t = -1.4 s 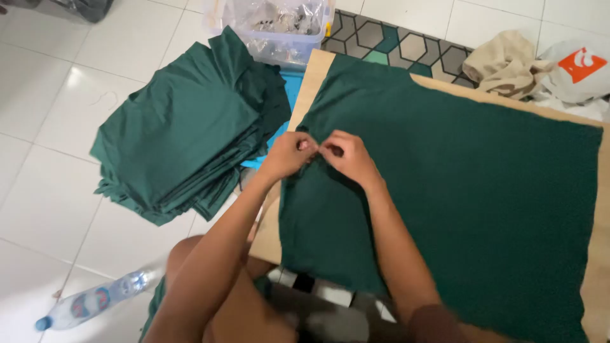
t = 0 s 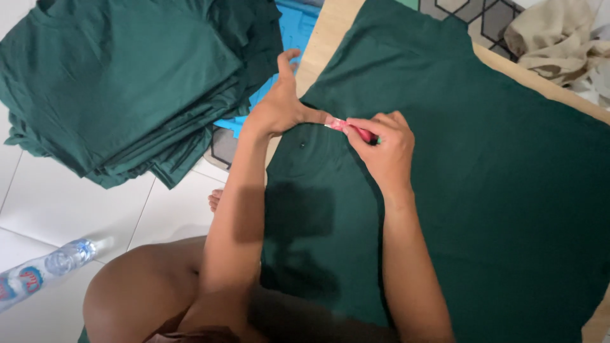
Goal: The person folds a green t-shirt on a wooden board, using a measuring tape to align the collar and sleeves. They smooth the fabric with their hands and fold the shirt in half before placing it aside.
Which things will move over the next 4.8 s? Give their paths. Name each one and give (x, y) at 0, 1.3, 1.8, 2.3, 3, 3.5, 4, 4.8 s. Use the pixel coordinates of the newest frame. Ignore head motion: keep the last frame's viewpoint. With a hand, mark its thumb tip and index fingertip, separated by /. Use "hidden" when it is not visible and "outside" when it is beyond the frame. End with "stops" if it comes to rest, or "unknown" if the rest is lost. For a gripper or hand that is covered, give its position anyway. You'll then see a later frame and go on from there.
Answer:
multicolored measuring tape: (355, 131) (356, 160) (356, 155) (350, 158) (345, 161) (347, 158) (385, 199) outside
left hand: (335, 122)/(300, 53) (333, 122)/(306, 38) (338, 121)/(309, 39) (338, 118)/(315, 38) (330, 111)/(310, 40) (336, 109)/(314, 39) (329, 115)/(309, 55) outside
right hand: (345, 124)/(348, 120) (331, 172)/(362, 164) (341, 152)/(347, 146) (332, 161)/(337, 147) (330, 159)/(339, 162) (331, 157)/(343, 159) (363, 194)/(371, 197) outside

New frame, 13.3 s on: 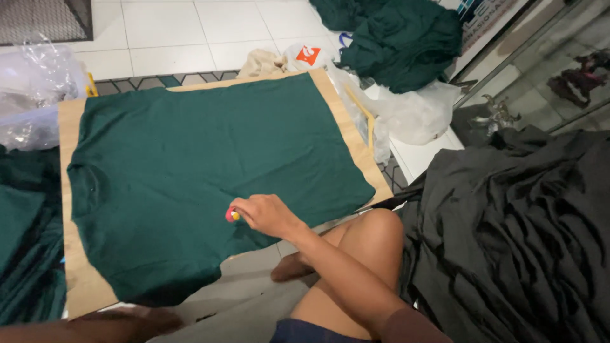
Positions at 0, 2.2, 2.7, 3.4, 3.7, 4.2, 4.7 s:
multicolored measuring tape: (234, 214) (236, 213) (236, 211) (231, 234) (227, 224) (200, 213) (193, 213)
right hand: (237, 210)/(234, 209) (240, 208)/(238, 208) (240, 207)/(237, 206) (232, 225)/(231, 219) (232, 226)/(234, 224) (234, 212)/(224, 209) (234, 208)/(220, 205)

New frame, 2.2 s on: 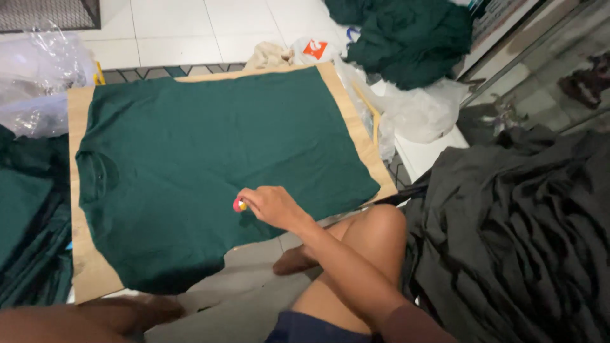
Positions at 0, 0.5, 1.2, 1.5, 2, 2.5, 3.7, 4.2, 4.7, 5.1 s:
green t-shirt: (221, 160) (221, 160) (221, 160) (221, 160) (221, 160) (221, 160) (221, 164) (186, 178) (195, 171) (199, 187)
multicolored measuring tape: (240, 205) (241, 203) (235, 226) (231, 216) (205, 204) (198, 204) (283, 167) (260, 224) (263, 186) (274, 237)
right hand: (244, 201)/(242, 200) (245, 199)/(241, 199) (236, 217)/(235, 212) (236, 218)/(238, 216) (239, 204)/(229, 201) (238, 200)/(225, 196) (295, 166)/(291, 149) (275, 219)/(269, 220) (276, 182)/(256, 162) (285, 220)/(284, 225)

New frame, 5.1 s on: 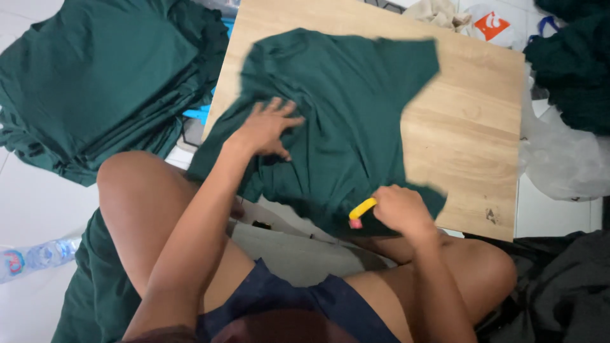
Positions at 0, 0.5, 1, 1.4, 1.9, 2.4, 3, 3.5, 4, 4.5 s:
green t-shirt: (329, 129) (333, 132) (343, 151) (346, 156) (350, 159) (353, 159) (351, 157) (351, 156) (366, 166) (360, 162)
multicolored measuring tape: (361, 211) (375, 155) (409, 165) (423, 168) (427, 170) (419, 163) (407, 146) (409, 152) (444, 168) (445, 155)
left hand: (291, 162)/(301, 123) (306, 135)/(285, 110) (304, 162)/(307, 108) (292, 153)/(273, 87) (287, 138)/(262, 88) (310, 141)/(290, 96) (324, 146)/(311, 98) (321, 139)/(301, 93) (308, 135)/(275, 92) (323, 141)/(296, 89)
right hand: (384, 203)/(376, 205) (393, 163)/(383, 130) (425, 176)/(422, 147) (442, 178)/(449, 151) (447, 182)/(446, 155) (437, 164)/(435, 132) (414, 150)/(414, 112) (425, 163)/(428, 129) (466, 182)/(457, 149) (453, 164)/(439, 150)

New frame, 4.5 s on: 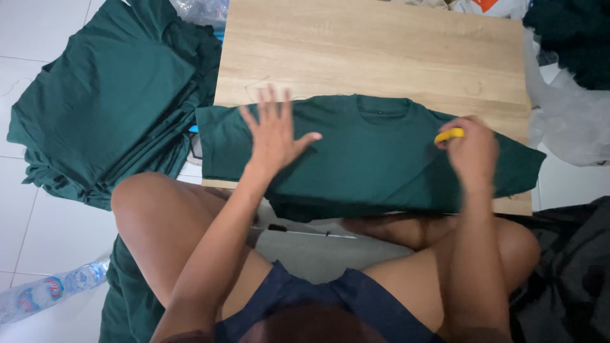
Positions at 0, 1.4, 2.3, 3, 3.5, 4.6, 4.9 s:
multicolored measuring tape: (448, 136) (333, 120) (328, 111) (326, 102) stops
left hand: (323, 139)/(290, 93) (315, 122)/(315, 122) (295, 112)/(293, 110) (298, 128)/(297, 106) (304, 134)/(297, 104) (313, 140)/(297, 104) (313, 140)/(297, 104)
right hand: (458, 145)/(441, 132) (356, 120)/(354, 118) (355, 112)/(354, 101) (357, 106)/(353, 88) (363, 112)/(352, 105) (362, 117)/(345, 98) (362, 115)/(341, 96)

